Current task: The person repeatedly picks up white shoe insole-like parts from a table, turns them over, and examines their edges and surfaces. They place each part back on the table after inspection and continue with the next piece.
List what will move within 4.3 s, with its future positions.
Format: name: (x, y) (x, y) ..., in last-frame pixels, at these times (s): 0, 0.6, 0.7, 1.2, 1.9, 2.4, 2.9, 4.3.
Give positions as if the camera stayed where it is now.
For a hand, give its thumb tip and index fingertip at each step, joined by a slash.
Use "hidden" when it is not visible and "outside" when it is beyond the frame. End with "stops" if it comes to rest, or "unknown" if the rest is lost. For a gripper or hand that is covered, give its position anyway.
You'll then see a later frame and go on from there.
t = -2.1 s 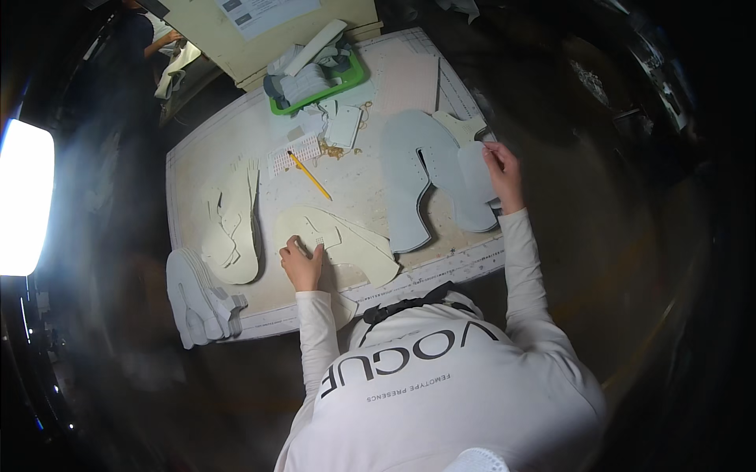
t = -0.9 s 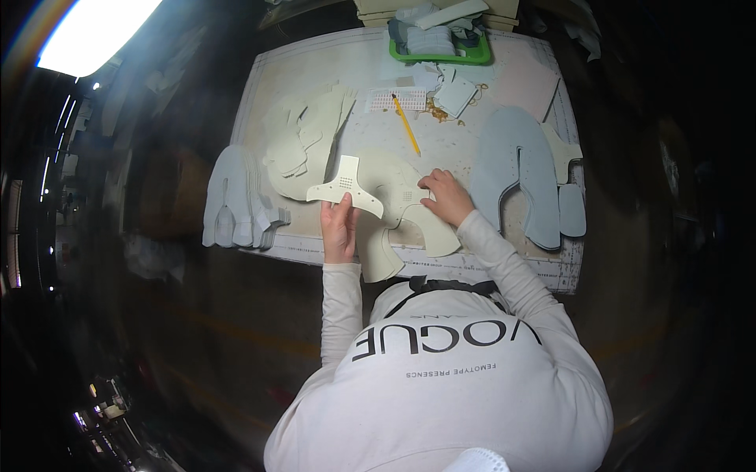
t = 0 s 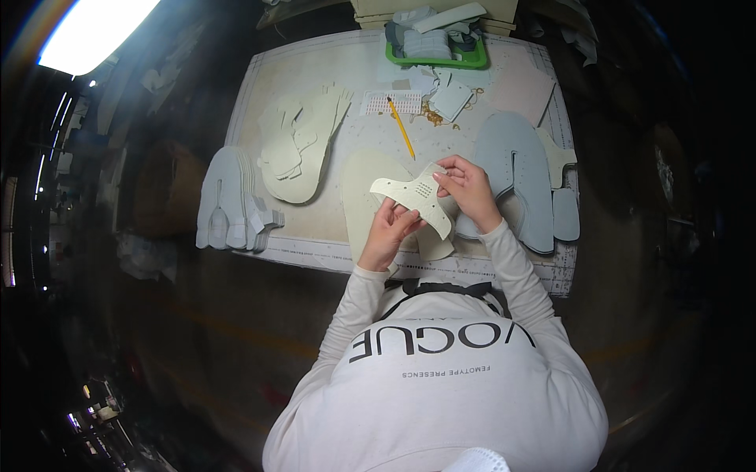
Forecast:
cream T-shaped perforated piece: (418, 194) (537, 152) (554, 152) stops
cream T-shaped perforated piece: (423, 190) (533, 151) (551, 152) (552, 156) hidden hidden hidden hidden
cream U-shaped shoe upper with grey back: (384, 195) (384, 195) (384, 195) (384, 195) (363, 211) (364, 208) (398, 211) (409, 231)
cream U-shaped shoe upper with grey back: hidden hidden hidden hidden (358, 215) (343, 219) (350, 202) (350, 202)
left hand: (413, 213)/(410, 188) (401, 209)/(405, 198) (397, 212)/(400, 202) (341, 213)/(338, 205) (327, 227)/(317, 217) (331, 220)/(327, 206) (358, 168)/(351, 161) (365, 199)/(395, 206)
right hand: (435, 175)/(434, 166) (547, 150)/(548, 147) (566, 151)/(566, 149) (572, 155)/(581, 144) (395, 212)/(395, 189) (394, 206)/(394, 177) (430, 208)/(427, 181) (420, 182)/(402, 210)

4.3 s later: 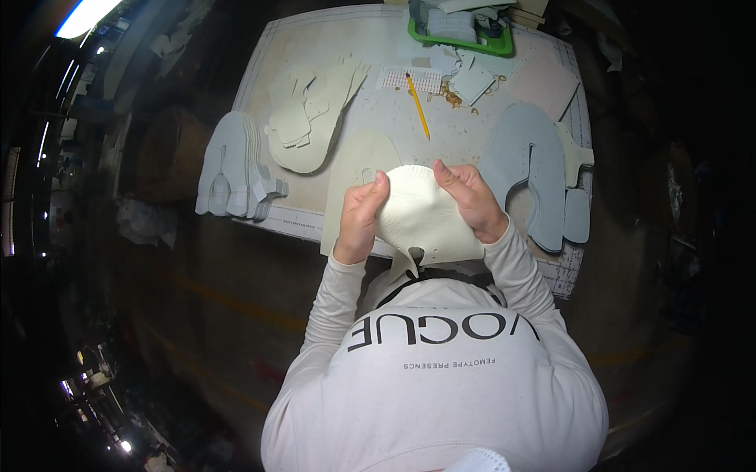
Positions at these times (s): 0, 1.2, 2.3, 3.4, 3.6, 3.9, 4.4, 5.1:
cream U-shaped shoe upper with grey back: (419, 212) (393, 217) (429, 215) (398, 174) (394, 177) (390, 180) (400, 170) (418, 204)
left hand: (376, 174)/(407, 185) (345, 169)/(381, 181) (424, 151)/(411, 162) (338, 83)/(345, 104) (327, 82)/(334, 103) (314, 80)/(321, 103) (329, 99)/(335, 118) (371, 157)/(404, 175)
right hand: (437, 162)/(415, 190) (421, 182)/(396, 199) (421, 176)/(429, 170) (417, 230)/(407, 216) (427, 251)/(425, 244) (445, 280)/(451, 275) (486, 279)/(478, 283) (437, 164)/(421, 178)

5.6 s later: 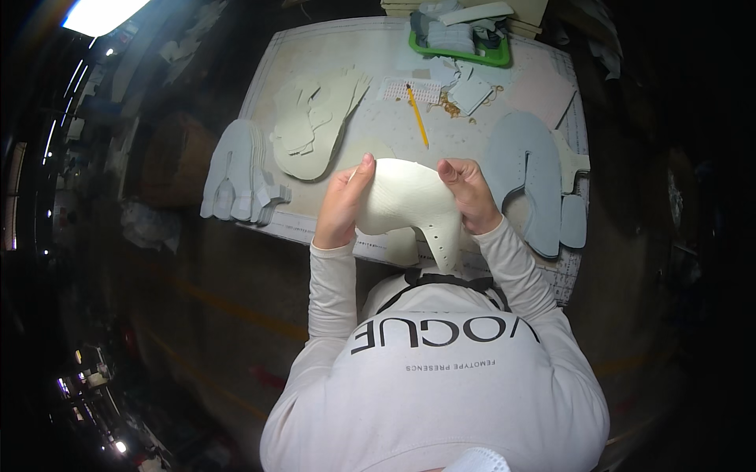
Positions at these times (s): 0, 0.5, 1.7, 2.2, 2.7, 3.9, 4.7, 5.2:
cream U-shaped shoe upper with grey back: (409, 198) (416, 199) (448, 149) (451, 129) (440, 125) (385, 170) stops
cream U-shaped shoe upper with grey back: (369, 165) (369, 165) (369, 165) (369, 165) (384, 192) (416, 198) (418, 214) (426, 194)
left hand: (369, 158)/(394, 170) (431, 165)/(427, 160) (443, 239)/(448, 236) (423, 255)/(432, 252) (355, 174)/(339, 166) (387, 167)/(410, 179) (376, 178)/(406, 196) (418, 145)/(404, 160)
right hand: (438, 164)/(439, 194) (412, 152)/(411, 145) (463, 32)/(468, 36) (481, 21)/(479, 30) (455, 118)/(428, 103) (437, 154)/(415, 164) (446, 164)/(417, 194) (414, 173)/(417, 165)

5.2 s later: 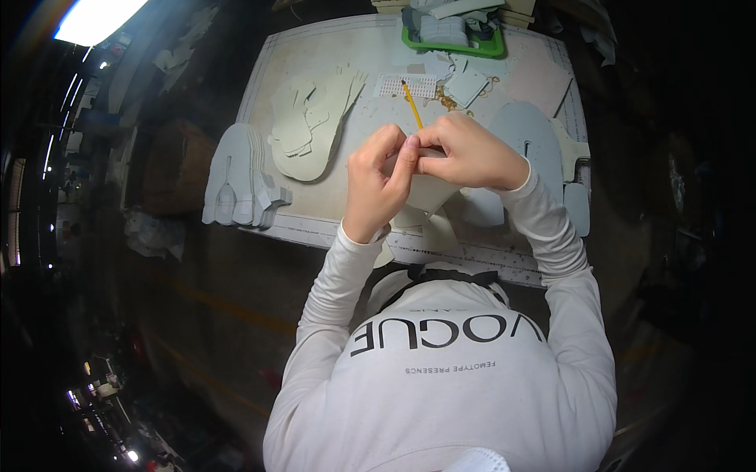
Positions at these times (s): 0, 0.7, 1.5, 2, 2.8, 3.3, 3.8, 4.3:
cream U-shaped shoe upper with grey back: (425, 189) (395, 174) (390, 179) (403, 171) (426, 179) (429, 149) (441, 141) (446, 126)
left hand: (415, 140)/(401, 156) (341, 93)/(344, 117) (312, 89)/(319, 109) (344, 120)/(351, 130) (432, 160)/(430, 154) (444, 188)/(441, 174) (449, 221)/(453, 217) (436, 251)/(439, 247)
right hand: (412, 168)/(415, 160) (401, 206)/(401, 188) (448, 278)/(455, 275) (483, 269)/(476, 277) (418, 141)/(414, 135) (431, 64)/(439, 67) (448, 31)/(457, 34) (465, 13)/(466, 14)

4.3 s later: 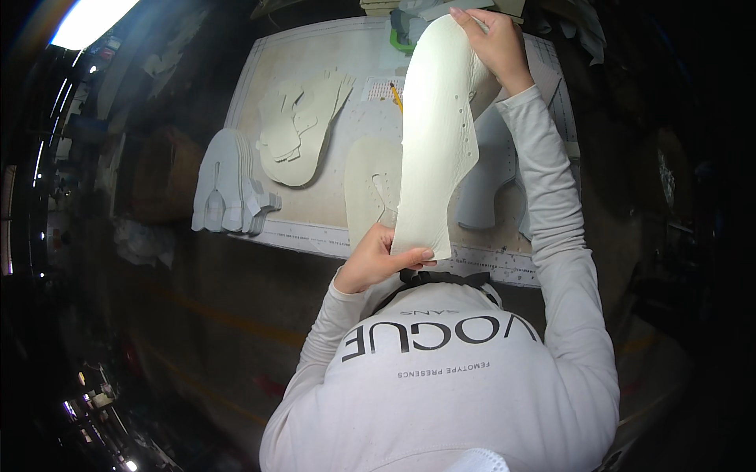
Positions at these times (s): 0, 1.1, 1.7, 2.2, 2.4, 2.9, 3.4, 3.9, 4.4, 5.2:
cream U-shaped shoe upper with grey back: (376, 186) (376, 186) (433, 181) (363, 169) (395, 147) (401, 170) (393, 174) (391, 175) (390, 181) (522, 158)
cream U-shaped shoe upper with grey back: (437, 130) (403, 187) (418, 186) (346, 177) (386, 157) (406, 173) (400, 175) (391, 178) (387, 185) (515, 161)
left hand: (428, 255)/(431, 251) (359, 201)/(357, 197) (414, 209)/(407, 178) (318, 185)/(334, 175) (309, 190)/(315, 186) (373, 203)/(355, 189) (360, 216)/(345, 207) (376, 225)/(350, 198) (359, 219)/(337, 203) (465, 205)/(472, 183)
right hand: (455, 15)/(457, 16) (402, 142)/(397, 127) (403, 177)/(398, 174) (372, 180)/(360, 177) (415, 155)/(398, 149) (431, 180)/(441, 145) (422, 179)/(416, 154) (420, 190)/(414, 164) (418, 205)/(420, 174) (546, 192)/(549, 167)

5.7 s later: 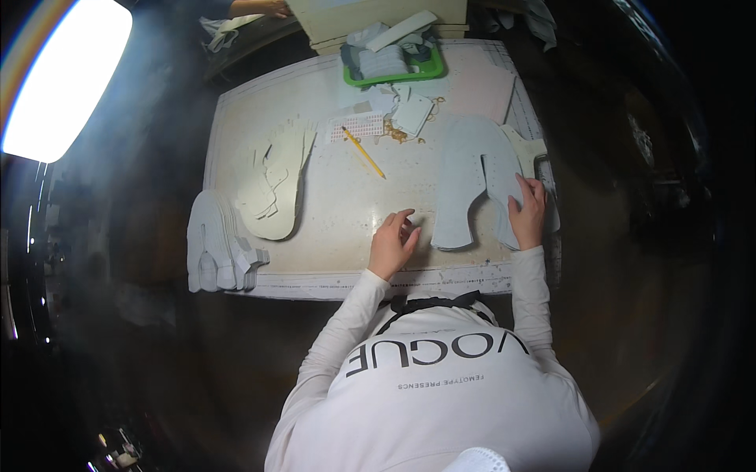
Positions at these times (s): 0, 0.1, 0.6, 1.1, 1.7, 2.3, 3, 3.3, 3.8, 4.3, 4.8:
bunch of cream shoe uppers: (273, 183) (273, 183) (270, 175) (277, 164) (285, 176) (378, 234) stops
small rounded grey-backed piece: hidden hidden hidden hidden (264, 136) (363, 227) (362, 227) (327, 224) (337, 231) (378, 216) (526, 191)
small rounded grey-backed piece: hidden hidden hidden hidden (264, 136) (365, 228) (365, 227) (328, 224) (364, 211) (381, 214) (526, 189)
left hand: (416, 232)/(412, 214) (367, 205)/(358, 187) (293, 210)/(265, 188) (263, 200)/(265, 194) (232, 165)/(244, 151) (338, 227)/(339, 220) (372, 245)/(367, 224) (298, 223)/(301, 214) (334, 234)/(323, 219) (370, 212)/(367, 198) (360, 235)/(349, 221)
right hand: (514, 200)/(518, 176) (495, 197)/(497, 175) (430, 218)/(424, 203) (429, 220)/(423, 207) (431, 206)/(426, 196) (383, 227)/(375, 220) (379, 223)/(373, 216) (363, 225)/(363, 207) (377, 205)/(366, 194) (397, 213)/(391, 197) (539, 183)/(538, 172)

